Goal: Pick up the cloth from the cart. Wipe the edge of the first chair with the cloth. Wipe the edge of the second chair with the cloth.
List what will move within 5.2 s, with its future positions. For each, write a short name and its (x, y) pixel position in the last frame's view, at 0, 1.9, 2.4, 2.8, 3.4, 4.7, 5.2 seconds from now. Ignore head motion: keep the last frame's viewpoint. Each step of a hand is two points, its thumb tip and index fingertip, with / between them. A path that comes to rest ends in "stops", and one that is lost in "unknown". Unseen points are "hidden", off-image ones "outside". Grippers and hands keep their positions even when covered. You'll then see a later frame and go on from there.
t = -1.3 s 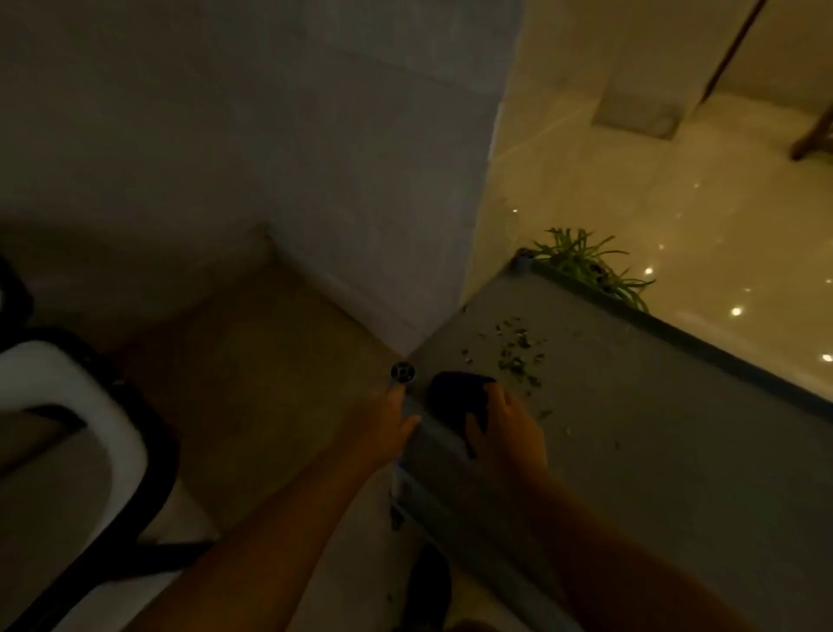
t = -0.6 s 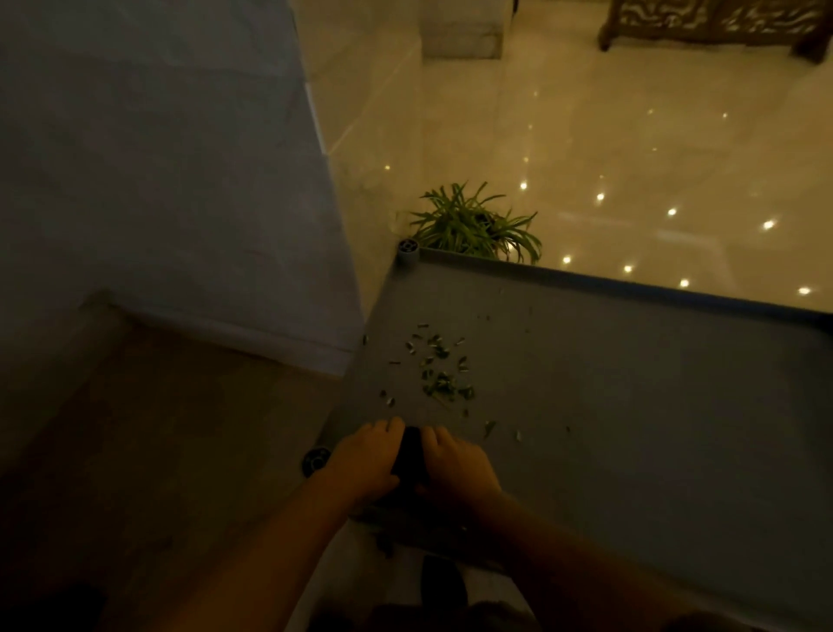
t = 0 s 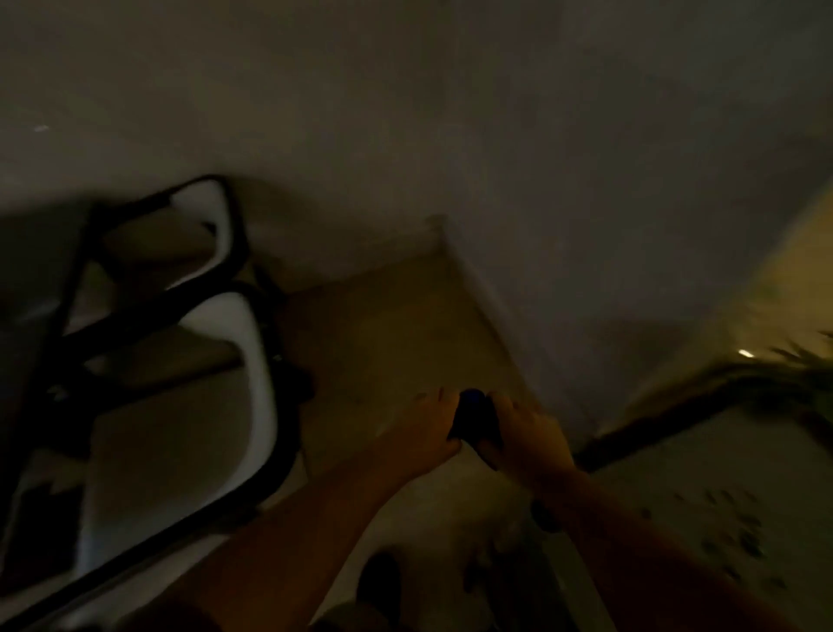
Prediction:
dark blue cloth: (475, 420) (257, 267) (264, 285) (287, 382) (292, 418) (261, 234) (257, 219)
left hand: (459, 433)/(455, 393) (243, 270)/(242, 261) (249, 292)/(254, 279) (273, 385)/(279, 376) (293, 426)/(281, 414) (253, 233)/(248, 232) (250, 218)/(244, 219)
right hand: (469, 438)/(489, 406) (269, 270)/(265, 260) (266, 283)/(265, 276) (299, 381)/(300, 368) (292, 409)/(295, 396) (260, 229)/(265, 232) (262, 221)/(266, 211)

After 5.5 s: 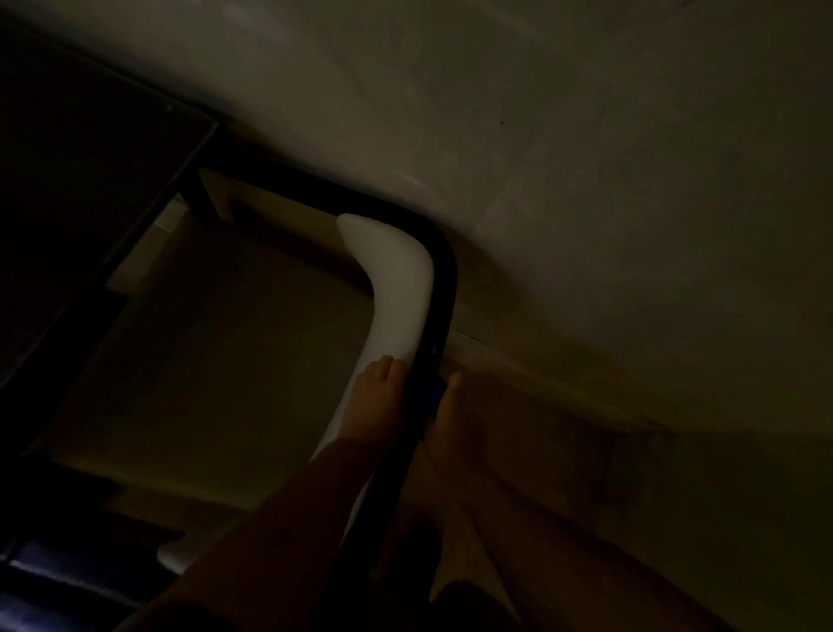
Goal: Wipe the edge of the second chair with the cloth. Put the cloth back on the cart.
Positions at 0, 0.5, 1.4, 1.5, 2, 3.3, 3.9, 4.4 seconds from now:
dark blue cloth: (426, 396) (455, 270) (402, 433) (386, 479) (359, 565) (439, 321) outside outside
left hand: (405, 394)/(399, 383) (442, 270)/(434, 247) (388, 427)/(387, 416) unknown
right hand: (427, 379)/(414, 406) (455, 278)/(473, 259) (413, 443)/(418, 393) (401, 483)/(407, 429) (356, 571)/(388, 503) (442, 321)/(448, 301) outside outside

